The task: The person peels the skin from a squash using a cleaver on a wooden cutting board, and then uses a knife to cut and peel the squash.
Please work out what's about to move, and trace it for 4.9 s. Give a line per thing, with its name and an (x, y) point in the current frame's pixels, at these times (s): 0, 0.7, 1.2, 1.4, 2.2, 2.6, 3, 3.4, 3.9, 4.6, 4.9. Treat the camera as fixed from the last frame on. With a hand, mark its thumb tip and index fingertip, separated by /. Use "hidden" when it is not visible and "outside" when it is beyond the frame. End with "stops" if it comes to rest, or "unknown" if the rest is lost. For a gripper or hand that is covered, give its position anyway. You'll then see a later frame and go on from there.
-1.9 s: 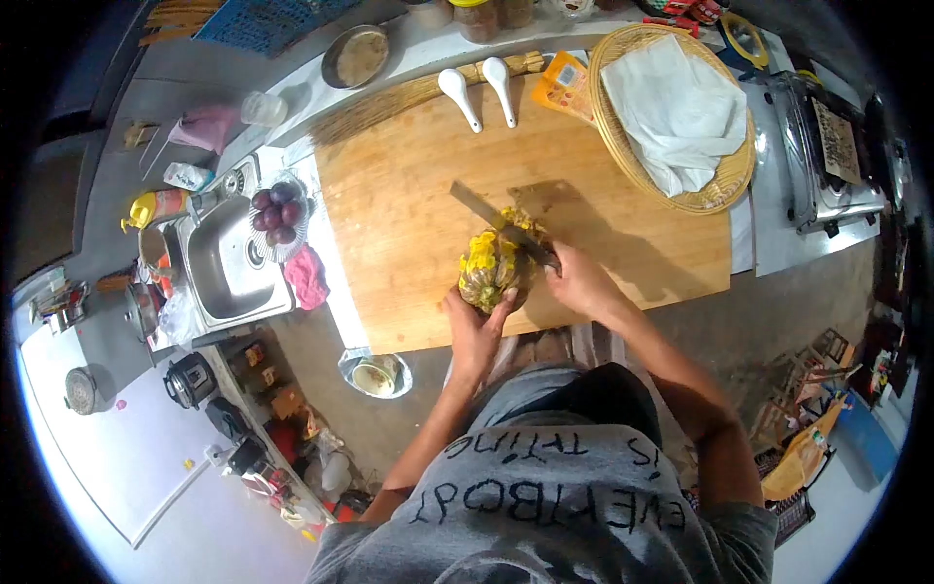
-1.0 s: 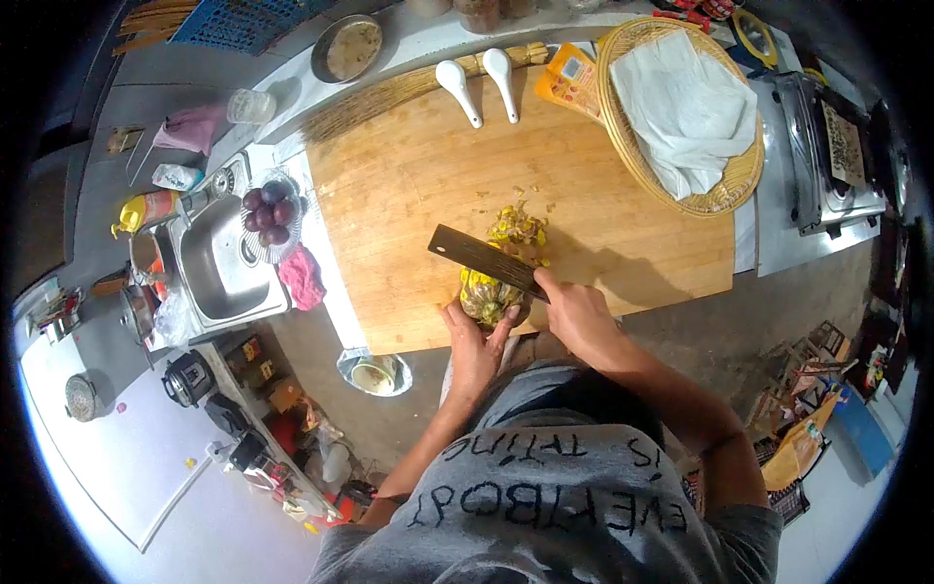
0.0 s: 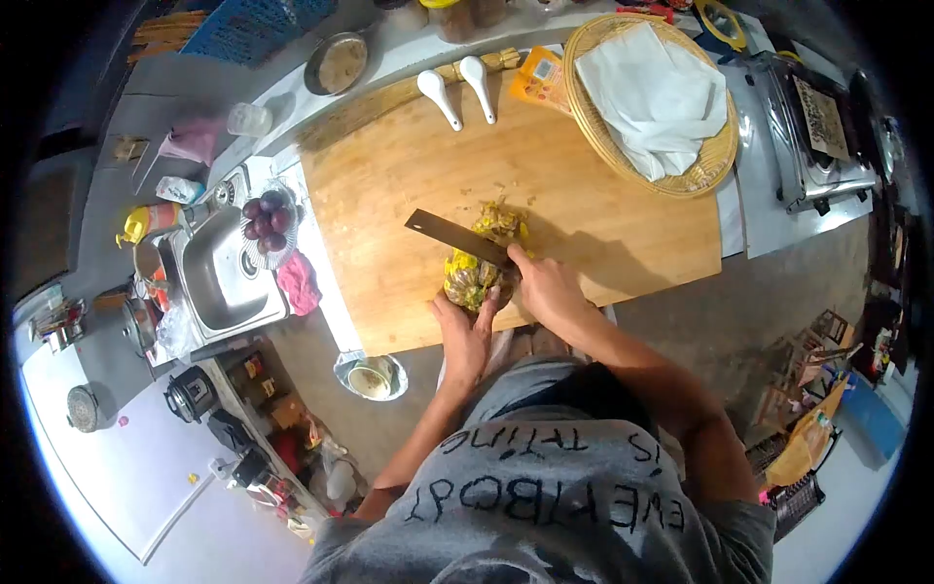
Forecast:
dark-bladed cleaver: (466, 241) (470, 247) (472, 242) (472, 243) (456, 243) (466, 235) (473, 232) (464, 236) (512, 212) (510, 210) (514, 220)
left hand: (492, 294)/(454, 286) (493, 297)/(452, 278) (481, 278)/(458, 268) (481, 281)/(458, 270) (480, 283)/(455, 271) (482, 278)/(456, 265) (481, 281)/(456, 266) (486, 288)/(461, 271) (493, 286)/(455, 268) (137, 508)/outside (192, 577)/outside
right hand: (527, 280)/(516, 251) (531, 283)/(522, 259) (526, 284)/(519, 254) (528, 286)/(516, 255) (518, 280)/(506, 251) (524, 279)/(515, 248) (525, 272)/(514, 240) (529, 275)/(516, 247) (548, 259)/(550, 246) (549, 263)/(552, 254) (552, 273)/(557, 262)

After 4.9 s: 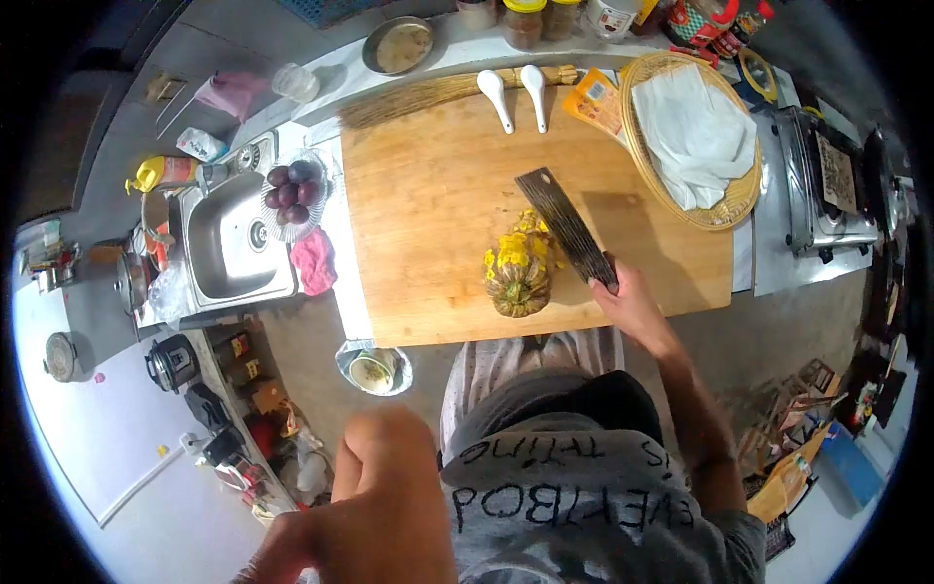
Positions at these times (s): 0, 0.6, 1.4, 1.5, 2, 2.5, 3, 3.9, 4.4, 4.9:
dark-bladed cleaver: (563, 225) (514, 240) (508, 247) (506, 250) (499, 247) (538, 211) (494, 214) (530, 256) (521, 256) (504, 233)
left hand: outside (542, 303)/(474, 263) (542, 291)/(494, 266) stops
right hand: (593, 281)/(598, 271) (582, 283)/(577, 261) (576, 281)/(562, 255) (574, 287)/(559, 258) (562, 273)/(545, 249) (572, 251)/(566, 229) (553, 253)/(549, 232) (593, 286)/(582, 261) (581, 288)/(569, 264) (562, 275)/(558, 252)

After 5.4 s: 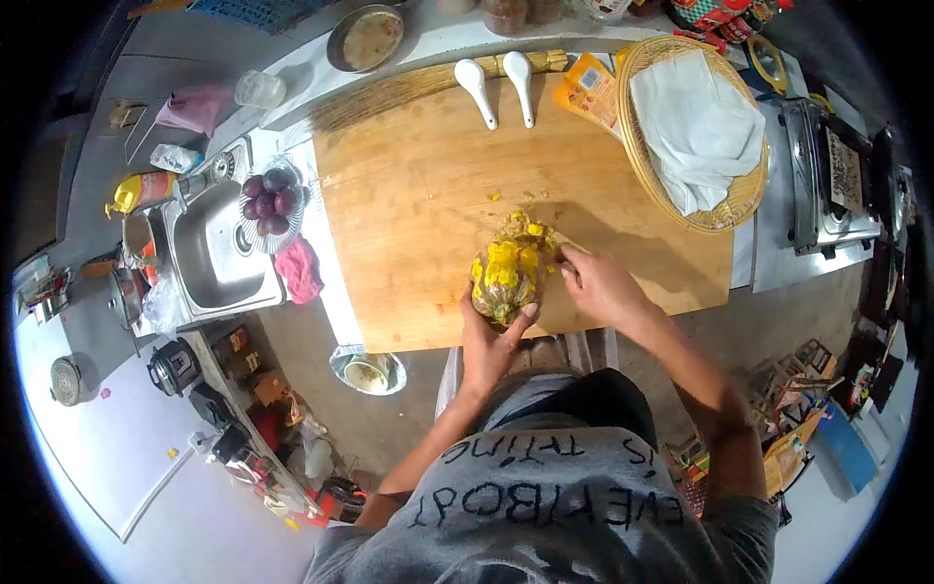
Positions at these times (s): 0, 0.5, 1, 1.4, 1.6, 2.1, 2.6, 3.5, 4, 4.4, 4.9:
dark-bladed cleaver: (543, 232) (507, 255) (507, 242) (489, 250) (485, 248) (515, 213) (516, 285) (493, 305) (501, 300) (503, 297) (491, 295)
partly peeled yellow-green squash: (505, 283) (504, 286) (506, 283) (504, 285) (503, 284) (506, 281) (509, 297) (500, 274) (501, 269) stops
left hand: (531, 311)/(481, 279) (528, 311)/(479, 280) (532, 310)/(478, 278) (531, 308)/(482, 278) (529, 304)/(490, 280) (529, 305)/(487, 286) (504, 294)/(522, 291) (507, 301)/(521, 292) stops
right hand: (563, 273)/(558, 251) (573, 290)/(561, 264) (574, 275)/(560, 248) (558, 279)/(542, 252) (554, 274)/(537, 248) (554, 259)/(551, 247) (589, 326)/(582, 300) (568, 324)/(552, 298) (575, 323)/(554, 294) (580, 320)/(560, 295) (571, 318)/(544, 286)

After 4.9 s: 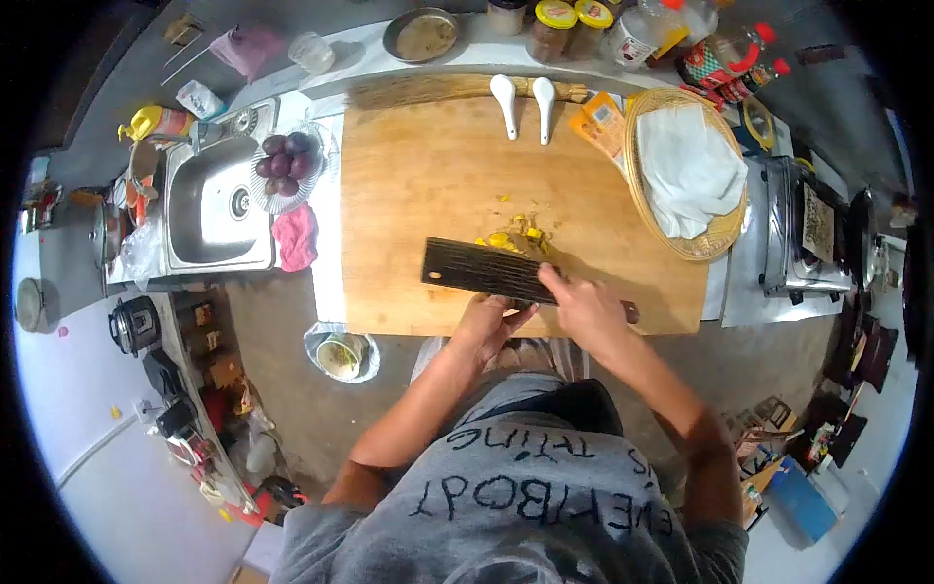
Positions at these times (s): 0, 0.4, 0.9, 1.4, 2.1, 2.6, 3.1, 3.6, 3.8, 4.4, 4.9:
dark-bladed cleaver: (496, 272) (497, 273) (504, 260) (500, 292) (502, 293) (504, 288) (487, 270) (508, 284) (507, 281) (490, 255) (501, 268)
partly peeled yellow-green squash: (509, 251) (513, 247) (510, 273) (513, 259) (507, 259) (509, 257) (510, 249) (508, 252) (508, 253) (507, 277) (508, 262)
left hand: (509, 286)/(520, 278) (510, 275)/(523, 271) (505, 287)/(513, 290) (505, 288)/(517, 289) (501, 297)/(505, 298) (508, 297)/(510, 293) stops
right hand: (565, 304)/(546, 269) (560, 294)/(547, 269) (563, 299)/(556, 279) (561, 313)/(552, 287) (561, 329)/(552, 290) (562, 331)/(553, 287) (547, 310)/(537, 273) (571, 315)/(558, 284) (572, 311)/(558, 283) (552, 287)/(539, 259) (569, 301)/(557, 273)

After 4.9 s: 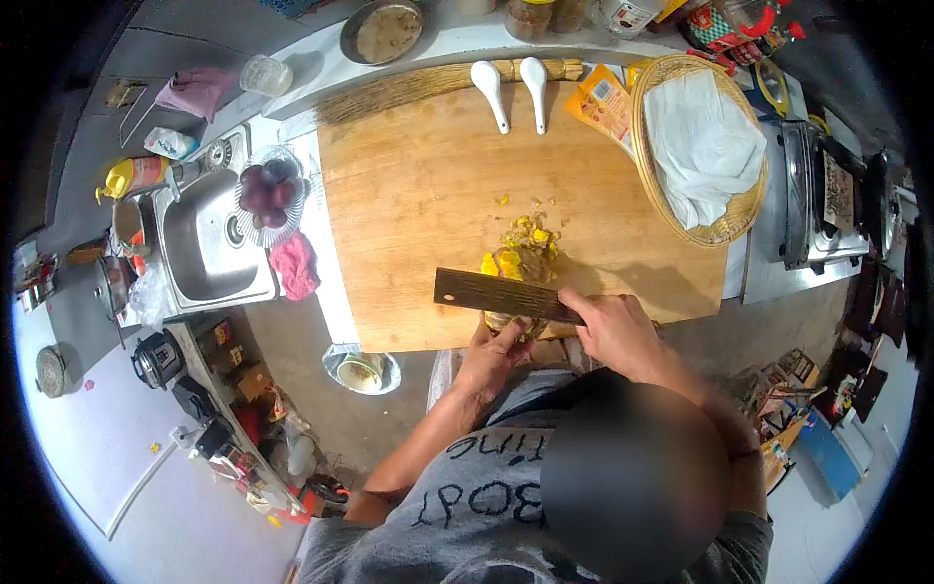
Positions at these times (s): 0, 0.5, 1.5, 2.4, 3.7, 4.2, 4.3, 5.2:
dark-bladed cleaver: (506, 296) (509, 300) (496, 278) (493, 269) (507, 274) (503, 304) (492, 296) (508, 282)
right hand: (582, 325)/(567, 297) (584, 333)/(566, 301) (572, 301)/(552, 276) (566, 289)/(549, 266) (576, 304)/(570, 283) (573, 332)/(559, 304) (567, 327)/(551, 295) (583, 313)/(566, 282)

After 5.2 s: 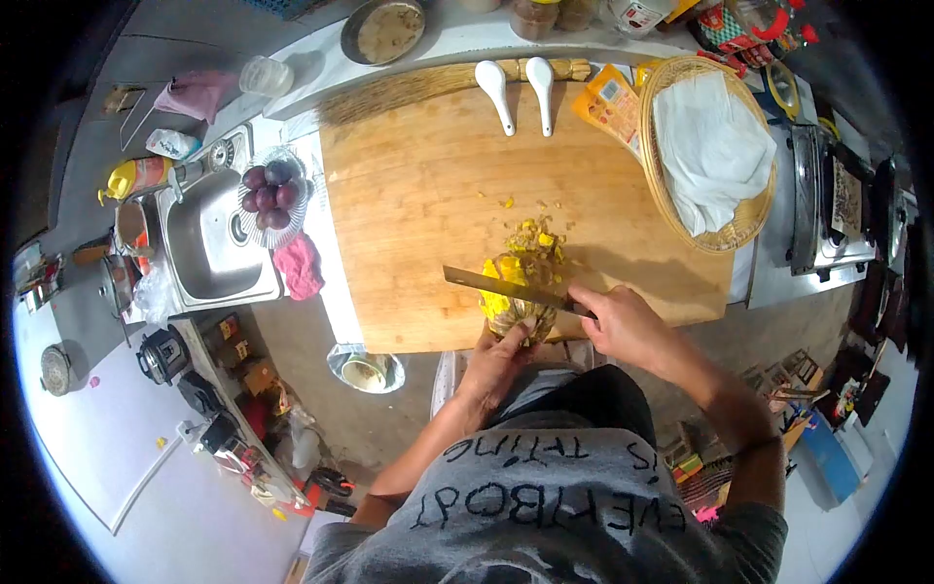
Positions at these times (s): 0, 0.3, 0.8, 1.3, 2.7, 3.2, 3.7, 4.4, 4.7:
dark-bladed cleaver: (511, 289) (505, 288) (486, 281) (502, 277) (507, 278) (509, 237) (514, 278) (513, 250) (511, 269)
right hand: (586, 322)/(569, 290) (579, 320)/(561, 287) (560, 301)/(542, 276) (577, 303)/(562, 280) (581, 304)/(562, 279) (563, 287)/(557, 266) (582, 313)/(568, 281) (563, 293)/(557, 267) (575, 305)/(564, 276)

